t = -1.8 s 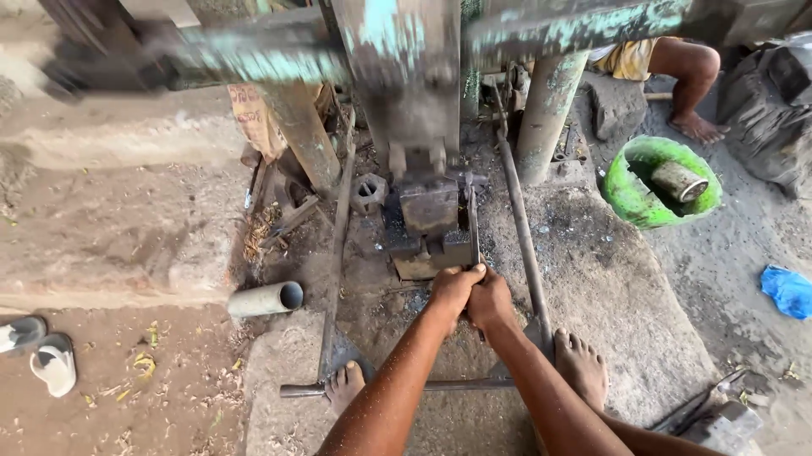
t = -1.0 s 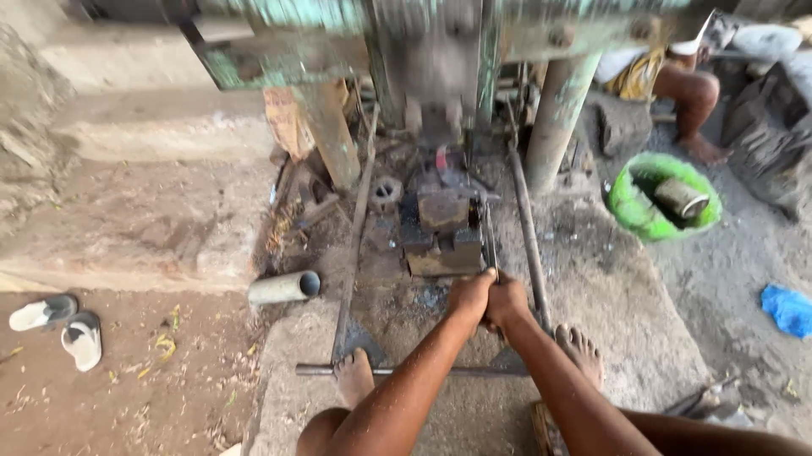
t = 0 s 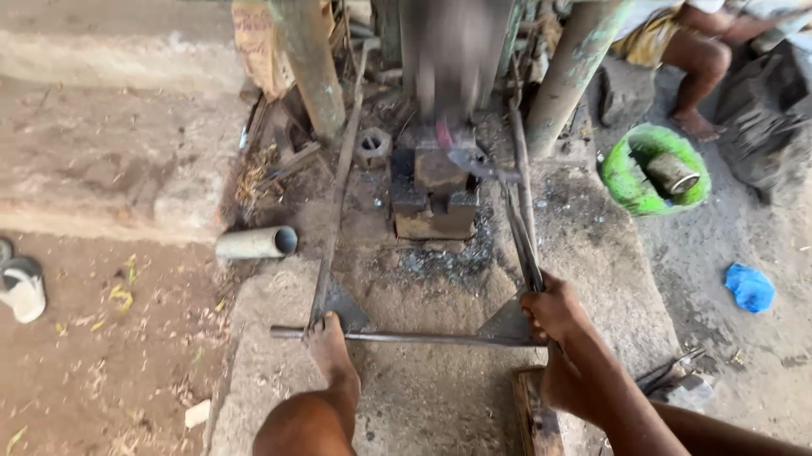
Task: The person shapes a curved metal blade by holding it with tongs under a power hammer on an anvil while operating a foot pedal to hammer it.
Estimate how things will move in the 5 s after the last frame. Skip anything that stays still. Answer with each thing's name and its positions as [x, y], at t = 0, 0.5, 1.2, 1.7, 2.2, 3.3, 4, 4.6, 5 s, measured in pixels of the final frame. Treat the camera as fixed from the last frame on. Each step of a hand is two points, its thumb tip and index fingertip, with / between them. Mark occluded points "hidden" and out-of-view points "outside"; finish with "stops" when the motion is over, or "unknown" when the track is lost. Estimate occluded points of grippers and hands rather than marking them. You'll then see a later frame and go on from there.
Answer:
long metal tongs: [523, 247] [515, 230] [493, 210] [493, 216] [501, 221] [509, 232] [498, 220] [488, 213] [477, 208]
curved metal blade: [458, 156] [457, 137] [450, 153] [438, 143] [439, 147] [434, 156] [435, 147] stops
left hand: [564, 389]/[557, 389] [630, 387]/[619, 390] [508, 239]/[506, 257] [515, 249]/[510, 265] [525, 252]/[522, 269] [543, 261]/[536, 286] [525, 250]/[520, 272] [512, 245]/[511, 266] [499, 239]/[493, 262]
right hand: [524, 300]/[531, 271] [509, 276]/[521, 252] [494, 257]/[490, 252] [495, 271]/[493, 260] [512, 273]/[508, 269] [533, 289]/[526, 289] [511, 273]/[507, 272] [499, 269]/[494, 267] [483, 263]/[479, 264]

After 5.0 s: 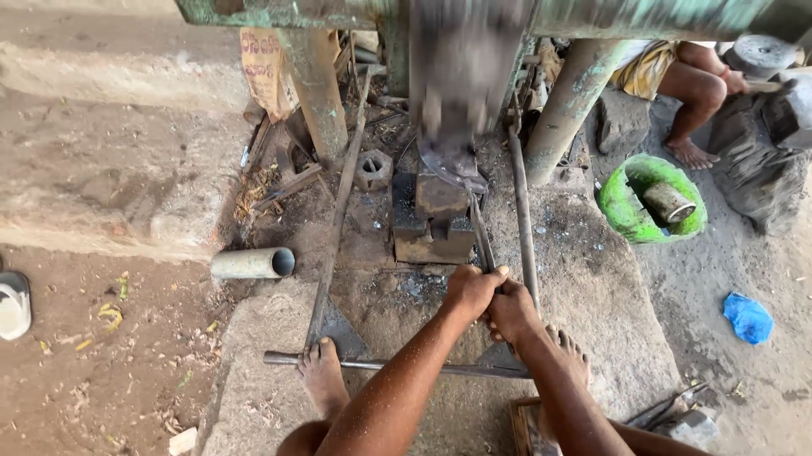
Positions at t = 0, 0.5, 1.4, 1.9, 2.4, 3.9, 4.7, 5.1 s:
long metal tongs: [482, 238] [487, 237] [527, 255] [547, 271] [515, 284] [493, 241] [509, 258] [516, 267]
curved metal blade: [443, 172] [454, 167] [481, 180] [476, 191] [450, 206] [445, 164] [446, 182] [445, 188]
left hand: [503, 271]/[496, 294] [500, 269]/[493, 288] [551, 285]/[545, 304] [585, 305]/[573, 327] [550, 319]/[545, 339] [510, 271]/[509, 292] [541, 286]/[535, 304] [551, 294]/[547, 317]
right hand: [486, 295]/[481, 295] [487, 288]/[481, 285] [533, 307]/[529, 306] [570, 334]/[566, 338] [537, 348]/[532, 347] [497, 301]/[498, 283] [528, 317]/[521, 308] [540, 329]/[532, 325]

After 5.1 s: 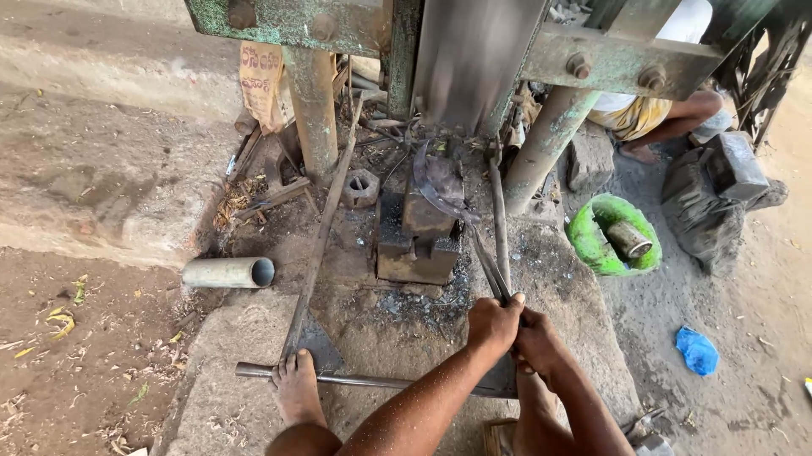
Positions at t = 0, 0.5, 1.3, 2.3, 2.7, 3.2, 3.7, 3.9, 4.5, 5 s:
long metal tongs: [491, 270] [495, 273] [501, 289] [499, 292] [499, 287] [490, 289] [479, 263] [473, 253] [474, 264] [474, 277]
curved metal blade: [431, 194] [431, 204] [435, 214] [448, 213] [454, 211] [456, 206] [450, 183] [444, 182] [428, 191] [419, 204]
left hand: [521, 296]/[516, 318] [532, 300]/[525, 327] [538, 326]/[528, 353] [529, 330]/[516, 354] [523, 325]/[512, 348] [508, 325]/[491, 347] [492, 297]/[479, 314] [484, 290]/[479, 303] [495, 297]/[486, 311] [503, 318]/[490, 330]
right hand: [509, 327]/[502, 324] [523, 337]/[517, 332] [531, 361]/[525, 352] [513, 363]/[505, 359] [506, 350]/[499, 346] [486, 354]/[484, 354] [472, 320]/[472, 314] [470, 305]/[467, 299] [482, 310]/[480, 317] [492, 338]/[493, 344]

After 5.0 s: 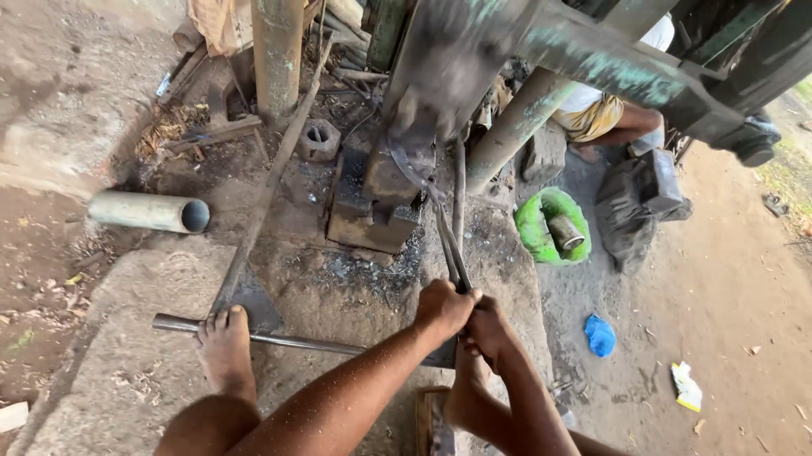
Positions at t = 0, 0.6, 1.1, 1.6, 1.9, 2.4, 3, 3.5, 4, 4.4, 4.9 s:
long metal tongs: [452, 251] [457, 266] [452, 256] [449, 246] [448, 238] [446, 223] [439, 211] [442, 225] [450, 238] [458, 248] [465, 259]
curved metal blade: [406, 170] [404, 171] [409, 175] [408, 159] [413, 160] [410, 140] [413, 145] [407, 145] [407, 153] [409, 161] [407, 174]
left hand: [478, 292]/[462, 303] [489, 314]/[473, 328] [474, 298]/[465, 309] [468, 283]/[460, 295] [465, 277]/[458, 288] [462, 261]/[453, 272] [450, 246]/[440, 261] [457, 262]/[449, 276] [469, 276]/[460, 288] [483, 287]/[472, 299] [500, 303]/[486, 316]
right hand: [461, 311]/[461, 317] [471, 337]/[470, 341] [459, 315]/[452, 322] [451, 298]/[449, 308] [449, 291]/[446, 300] [443, 273]/[441, 276] [432, 260]/[431, 262] [438, 275]/[436, 280] [451, 292]/[449, 300] [466, 305]/[463, 313] [484, 327]/[481, 331]

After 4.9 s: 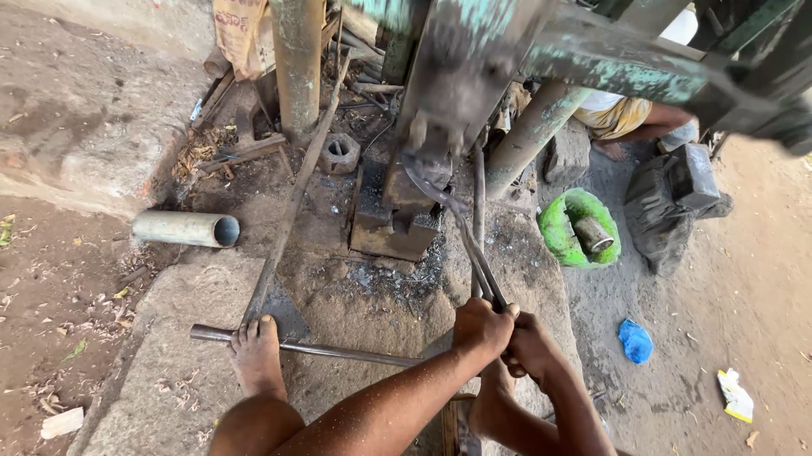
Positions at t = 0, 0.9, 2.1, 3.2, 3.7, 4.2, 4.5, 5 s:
long metal tongs: [480, 263] [477, 278] [472, 251] [455, 232] [474, 245] [485, 256] [493, 265] [508, 282]
curved metal blade: [421, 181] [431, 185] [455, 160] [442, 150] [449, 161] [453, 175] [452, 182] [450, 190]
left hand: [516, 307]/[502, 321] [502, 321]/[491, 339] [476, 284]/[463, 301] [453, 266]/[449, 271] [477, 285]/[473, 291] [497, 298]/[490, 308] [513, 311]/[503, 322] [535, 329]/[522, 342]
right hand: [500, 331]/[497, 335] [487, 344]/[484, 354] [455, 300]/[455, 297] [452, 272]/[445, 260] [467, 290]/[462, 283] [482, 310]/[477, 303] [496, 326]/[491, 321] [520, 347]/[512, 351]

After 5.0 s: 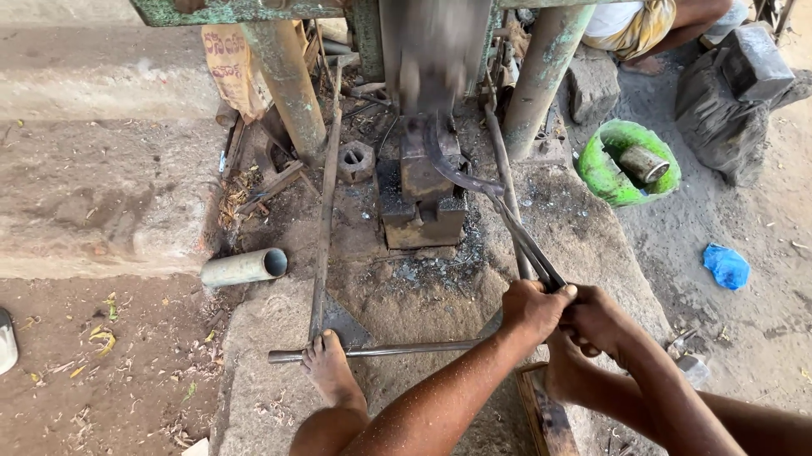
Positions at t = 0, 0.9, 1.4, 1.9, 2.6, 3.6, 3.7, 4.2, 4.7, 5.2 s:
long metal tongs: [530, 247] [481, 228] [476, 220] [468, 213] [478, 218] [494, 234] [493, 232] [503, 239] [509, 248] [512, 248]
curved metal blade: [445, 167] [418, 145] [421, 148] [419, 146] [421, 153] [416, 161] [422, 165] [421, 165] [429, 168] [449, 168]
left hand: [567, 292]/[558, 306] [512, 263]/[510, 278] [502, 252]/[501, 267] [491, 242]/[490, 261] [506, 247]/[504, 265] [532, 263]/[526, 282] [533, 265]/[527, 285] [543, 269]/[535, 293] [550, 283]/[536, 302] [546, 291]/[538, 312]
right hand: [559, 311]/[552, 316] [501, 283]/[496, 285] [489, 272]/[488, 276] [479, 261]/[479, 265] [494, 269]/[493, 275] [523, 291]/[521, 296] [525, 294]/[525, 294] [536, 300]/[543, 287] [547, 312]/[545, 305] [538, 317]/[533, 317]

